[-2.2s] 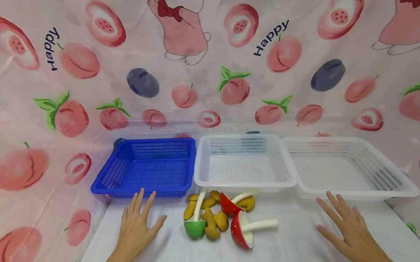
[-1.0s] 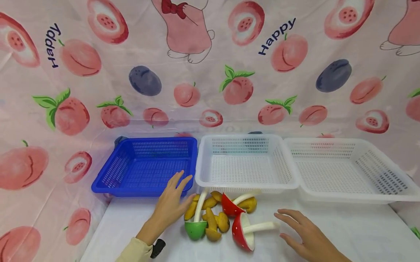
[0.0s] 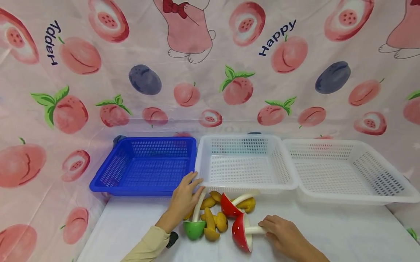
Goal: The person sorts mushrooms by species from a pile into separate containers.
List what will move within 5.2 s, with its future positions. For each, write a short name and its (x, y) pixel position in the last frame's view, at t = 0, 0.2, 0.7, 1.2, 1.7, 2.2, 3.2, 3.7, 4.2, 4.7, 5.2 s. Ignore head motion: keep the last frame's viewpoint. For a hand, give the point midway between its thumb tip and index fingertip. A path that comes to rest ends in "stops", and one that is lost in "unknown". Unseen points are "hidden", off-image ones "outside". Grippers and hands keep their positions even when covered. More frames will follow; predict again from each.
red-capped mushroom with white stem: (249, 231) (251, 229) (259, 221) (273, 203) (287, 188) (297, 176) (310, 160) (311, 159) (309, 162) (307, 165) (305, 171)
right hand: (262, 231) (266, 229) (274, 222) (287, 209) (299, 197) (309, 186) (320, 173) (319, 171) (316, 173) (313, 176) (310, 179)

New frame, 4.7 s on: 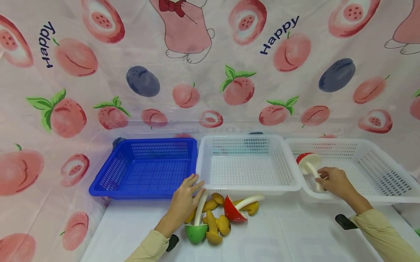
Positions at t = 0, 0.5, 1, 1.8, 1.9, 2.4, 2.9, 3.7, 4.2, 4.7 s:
right hand: (317, 177) (313, 180) (315, 180) (307, 176) (305, 177) (294, 182) (279, 189) (257, 199) (248, 204) (246, 205)

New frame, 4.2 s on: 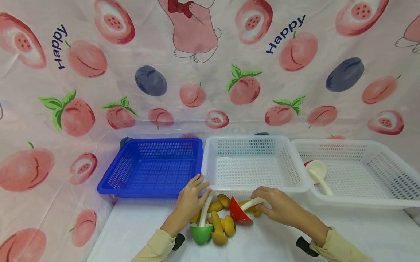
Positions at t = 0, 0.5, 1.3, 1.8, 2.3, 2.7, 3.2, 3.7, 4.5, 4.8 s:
red-capped mushroom with white stem: (243, 208) (245, 208) (242, 207) (242, 202) (253, 197) (264, 192) (279, 186) (292, 179) (314, 174) (320, 172)
right hand: (254, 205) (251, 206) (250, 206) (251, 202) (261, 198) (272, 193) (286, 190) (298, 183) (321, 179) (327, 177)

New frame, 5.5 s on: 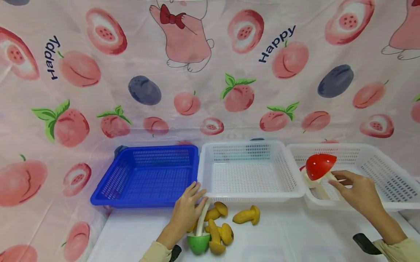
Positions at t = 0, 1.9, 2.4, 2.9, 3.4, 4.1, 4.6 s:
red-capped mushroom with white stem: (325, 171) (340, 178) (338, 179) (336, 180) (332, 175) stops
right hand: (331, 179) (345, 184) unknown

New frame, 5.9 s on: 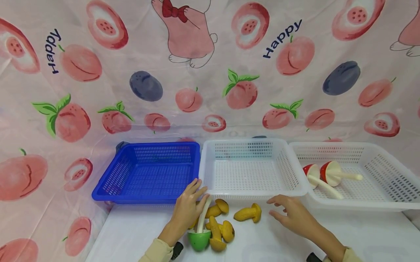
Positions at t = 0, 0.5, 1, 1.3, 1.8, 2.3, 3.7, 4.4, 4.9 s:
small yellow-brown mushroom: (249, 213) (249, 213) (248, 214) (249, 215) (252, 213) (253, 214) (262, 187) (268, 179) (271, 178)
right hand: (269, 208) (253, 213) (250, 213) (252, 214) (254, 212) (255, 212) (266, 185) (273, 178) (275, 177)

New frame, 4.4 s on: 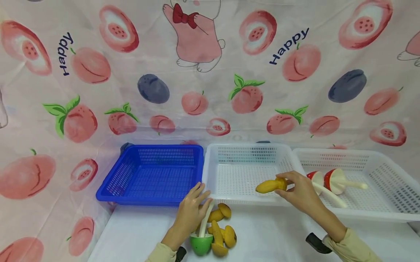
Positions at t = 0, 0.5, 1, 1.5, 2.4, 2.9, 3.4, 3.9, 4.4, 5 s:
right hand: (277, 184) (278, 183) (280, 185) (278, 187) (277, 187) (278, 185) (277, 184) (276, 186) (271, 193) (254, 210)

